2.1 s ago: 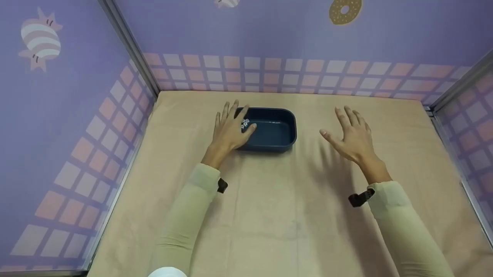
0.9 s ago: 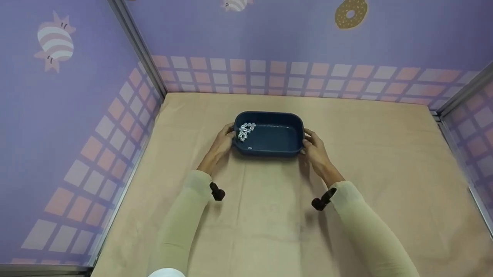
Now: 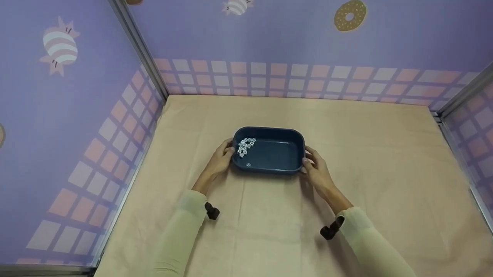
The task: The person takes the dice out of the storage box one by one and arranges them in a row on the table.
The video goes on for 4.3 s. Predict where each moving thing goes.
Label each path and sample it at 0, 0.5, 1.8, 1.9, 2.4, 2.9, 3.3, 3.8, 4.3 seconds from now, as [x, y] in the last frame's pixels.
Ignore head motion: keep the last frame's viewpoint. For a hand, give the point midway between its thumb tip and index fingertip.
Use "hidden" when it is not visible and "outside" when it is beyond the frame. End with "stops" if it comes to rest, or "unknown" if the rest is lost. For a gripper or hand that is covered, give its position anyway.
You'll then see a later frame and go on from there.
small white die: [248, 165] [248, 165] [248, 165] [248, 165] [248, 165] [248, 165] [246, 159] [270, 145] [310, 154]
right hand: [301, 150] [301, 149] [295, 142] [284, 143] [248, 155] [245, 161] [245, 159] [270, 146] [307, 153]

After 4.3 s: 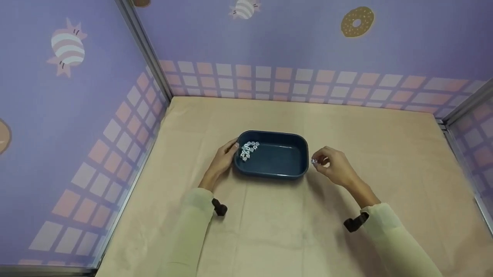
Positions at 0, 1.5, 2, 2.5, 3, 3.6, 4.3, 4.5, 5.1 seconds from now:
small white die: [314, 162] [313, 180] stops
right hand: [311, 159] [314, 165] [305, 150] [296, 149] [281, 145] [252, 148] [244, 146] [242, 147] [241, 152]

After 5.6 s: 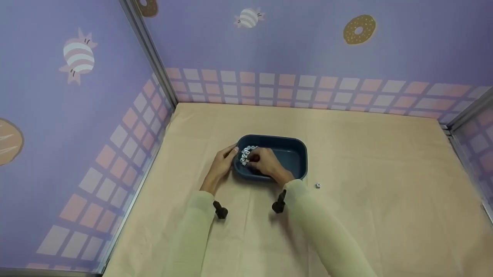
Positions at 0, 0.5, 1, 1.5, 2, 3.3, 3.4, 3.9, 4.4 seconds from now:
small white die: hidden [249, 164] [258, 157] [296, 151] [323, 174] [323, 186] stops
right hand: [245, 159] [245, 161] [255, 153] [291, 149] [319, 171] [316, 183] [315, 183] [315, 183] [306, 162]

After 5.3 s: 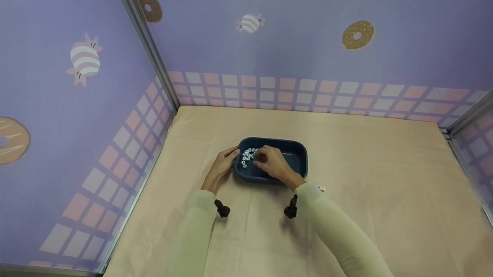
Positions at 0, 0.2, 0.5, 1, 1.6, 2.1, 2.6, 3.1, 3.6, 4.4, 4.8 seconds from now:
small white die: hidden hidden hidden hidden [246, 167] [274, 161] [314, 164] [331, 184] [327, 189] stops
right hand: [251, 157] [247, 158] [244, 163] [243, 163] [244, 164] [273, 160] [311, 163] [328, 182] [324, 186] stops

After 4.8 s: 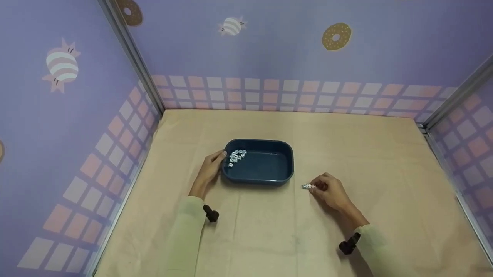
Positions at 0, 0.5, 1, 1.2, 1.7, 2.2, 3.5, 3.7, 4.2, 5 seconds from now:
small white die: hidden hidden hidden hidden hidden hidden [251, 164] [260, 160] [306, 167] [318, 187]
right hand: [307, 184] [306, 184] [306, 172] [293, 165] [258, 153] [244, 150] [248, 161] [256, 158] [301, 165] [313, 184]

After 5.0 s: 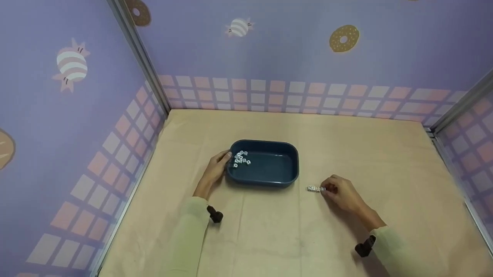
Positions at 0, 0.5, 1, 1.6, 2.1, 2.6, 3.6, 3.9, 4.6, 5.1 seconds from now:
small white die: [249, 162] [249, 162] [249, 162] [249, 162] [249, 162] [249, 162] [249, 162] [248, 162] [252, 162] [295, 157]
right hand: [318, 187] [316, 187] [317, 187] [315, 188] [315, 187] [310, 172] [249, 153] [246, 158] [248, 160] [291, 156]

